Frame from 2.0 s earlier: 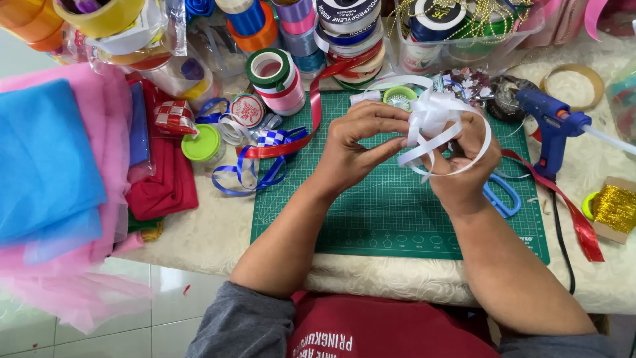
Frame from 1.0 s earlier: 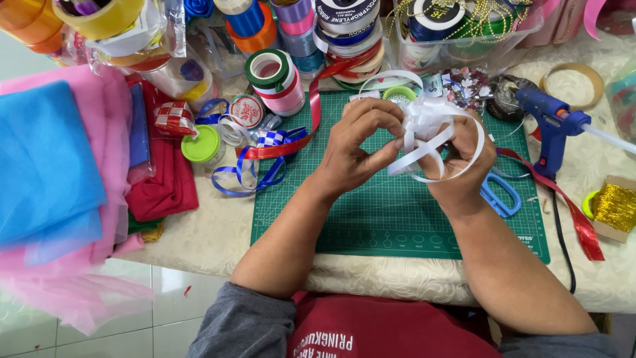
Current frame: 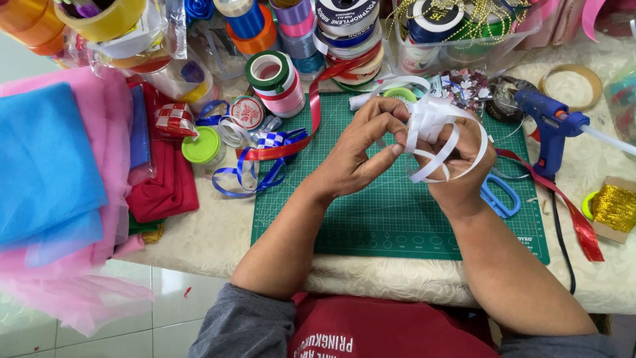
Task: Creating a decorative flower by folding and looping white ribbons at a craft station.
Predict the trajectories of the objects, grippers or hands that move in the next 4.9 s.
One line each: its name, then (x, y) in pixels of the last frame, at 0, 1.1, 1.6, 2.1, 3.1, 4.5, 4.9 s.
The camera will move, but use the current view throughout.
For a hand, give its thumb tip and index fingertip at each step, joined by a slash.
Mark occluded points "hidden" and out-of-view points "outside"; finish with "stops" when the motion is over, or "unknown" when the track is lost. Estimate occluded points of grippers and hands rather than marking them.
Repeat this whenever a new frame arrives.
white woven ribbon flower: (429, 122) (428, 123) (426, 124) (419, 127) (449, 106) (439, 118) (411, 130)
left hand: (402, 145)/(407, 144) (392, 137)/(399, 143) (392, 136)/(395, 147) (377, 133)/(383, 150) (276, 99)/(296, 100) (406, 129)/(399, 100) (379, 134)/(420, 100)
right hand: (405, 138)/(422, 138) (415, 146)/(428, 144) (407, 135)/(423, 132) (397, 144)/(412, 141) (429, 122)/(444, 134) (415, 126)/(434, 144) (399, 145)/(421, 159)

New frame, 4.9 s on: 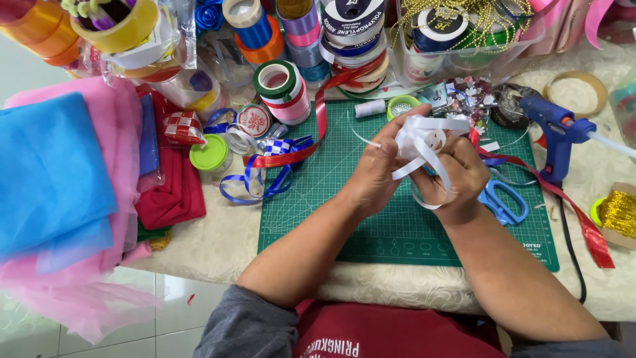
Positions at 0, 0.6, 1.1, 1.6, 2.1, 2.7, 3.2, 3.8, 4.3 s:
white woven ribbon flower: (418, 137) (394, 130) (395, 131) (392, 129) (395, 132) (391, 129) (370, 120) stops
left hand: (387, 142)/(427, 108) (392, 126)/(409, 118) (405, 130)/(406, 117) (395, 120)/(401, 113) (397, 127)/(400, 114) (400, 135)/(399, 107) (376, 121)/(383, 90) (354, 104)/(374, 103) (363, 117)/(380, 93)
right hand: (406, 153)/(428, 166) (395, 155)/(405, 148) (407, 155)/(413, 154) (423, 145)/(429, 144) (432, 146)/(437, 140) (417, 148)/(440, 110) (444, 130)/(464, 105) (442, 127)/(456, 121) (464, 121)/(477, 127)

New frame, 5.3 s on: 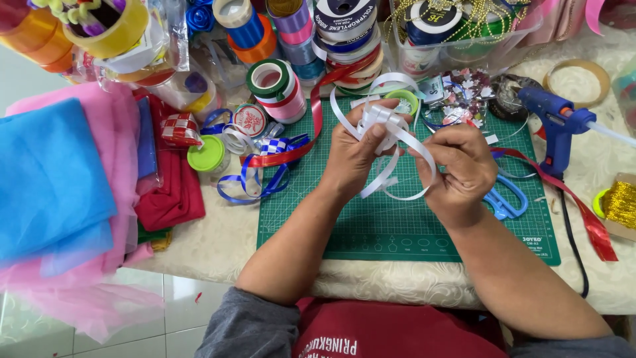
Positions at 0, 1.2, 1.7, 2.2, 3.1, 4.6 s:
left hand: (385, 124)/(393, 101) (399, 135)/(403, 106) (381, 123)/(386, 97) (382, 125)/(386, 98) (374, 122)/(382, 100) (379, 136)/(400, 113)
right hand: (417, 146)/(415, 151) (434, 135)/(430, 139) (409, 143)/(421, 133) (411, 151)/(428, 136) (449, 125)/(469, 130) (458, 123)/(459, 121)

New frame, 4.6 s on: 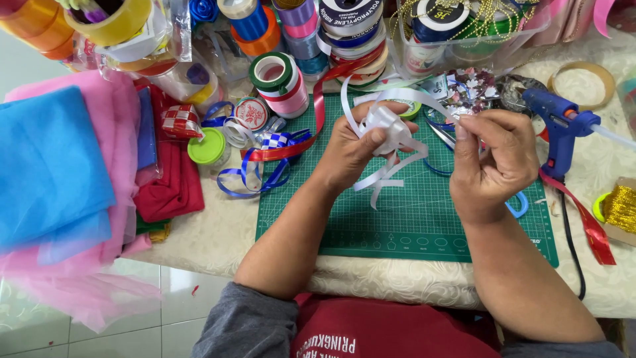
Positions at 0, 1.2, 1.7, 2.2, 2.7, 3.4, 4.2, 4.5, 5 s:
white woven ribbon flower: (386, 128) (386, 119) (388, 123) (389, 119) (395, 128) (408, 152) (398, 152) (394, 140) (385, 123)
left hand: (384, 133)/(405, 110) (395, 126)/(396, 99) (382, 116)/(396, 97) (387, 117)/(392, 96) (395, 131)/(410, 111) (414, 162)/(429, 136) (395, 163)/(418, 138) (396, 142)/(414, 121) (387, 120)/(403, 104)
right hand: (464, 122)/(465, 120) (455, 109)/(455, 112) (436, 113)/(427, 107) (402, 147)/(407, 121) (419, 127)/(448, 79) (461, 124)/(446, 104) (431, 121)/(435, 104) (434, 119)/(432, 109) (452, 112)/(453, 107)

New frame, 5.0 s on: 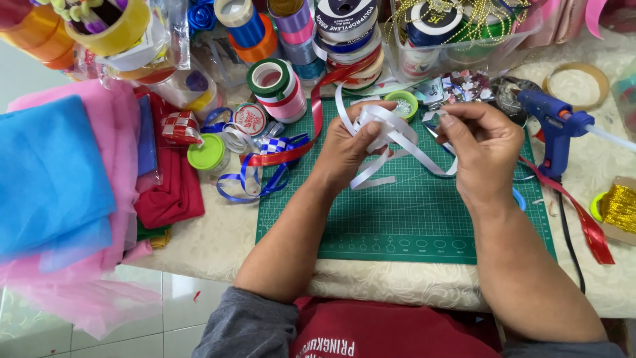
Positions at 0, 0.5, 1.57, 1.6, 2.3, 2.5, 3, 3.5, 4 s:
white woven ribbon flower: (379, 126) (372, 119) (360, 116) (359, 116) (362, 117) (361, 114) (376, 121) (368, 117) (364, 116)
left hand: (379, 124)/(395, 108) (379, 116)/(378, 93) (359, 109)/(366, 88) (360, 109)/(366, 87) (364, 111)/(368, 90) (364, 109)/(367, 88) (376, 112)/(380, 96) (356, 102)/(371, 102) (353, 102)/(368, 100)
right hand: (444, 115)/(445, 110) (413, 135)/(404, 125) (401, 145)/(401, 140) (401, 146)/(401, 140) (423, 143)/(426, 138) (403, 149)/(407, 146) (384, 158)/(381, 146) (422, 133)/(427, 130) (434, 134)/(439, 129)

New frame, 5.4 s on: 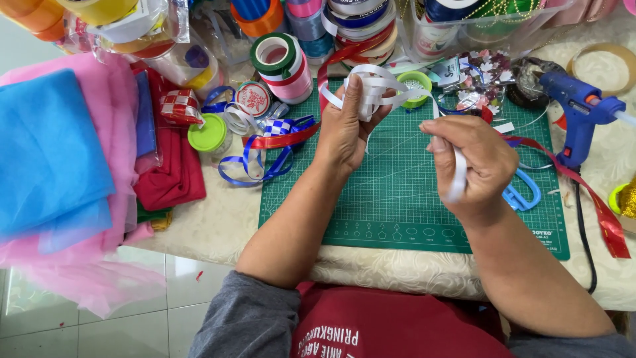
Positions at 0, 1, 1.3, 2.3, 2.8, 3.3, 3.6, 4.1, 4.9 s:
white woven ribbon flower: (370, 92) (393, 90) (398, 80) (403, 25) (396, 36) (393, 18) (391, 10) outside (413, 2)
left hand: (356, 77)/(371, 77) (404, 99)/(391, 69) (420, 100)/(403, 56) (421, 53)/(420, 16) (420, 69)/outside (415, 39)/outside (411, 31)/outside (407, 19)/outside (408, 8)/outside
right hand: (437, 136)/(427, 128) (479, 87)/(479, 78) (489, 57)/(509, 55) (429, 33)/(432, 4) (428, 24)/(422, 17) (441, 11)/(434, 2) (442, 11)/(437, 2) (444, 6)/outside outside

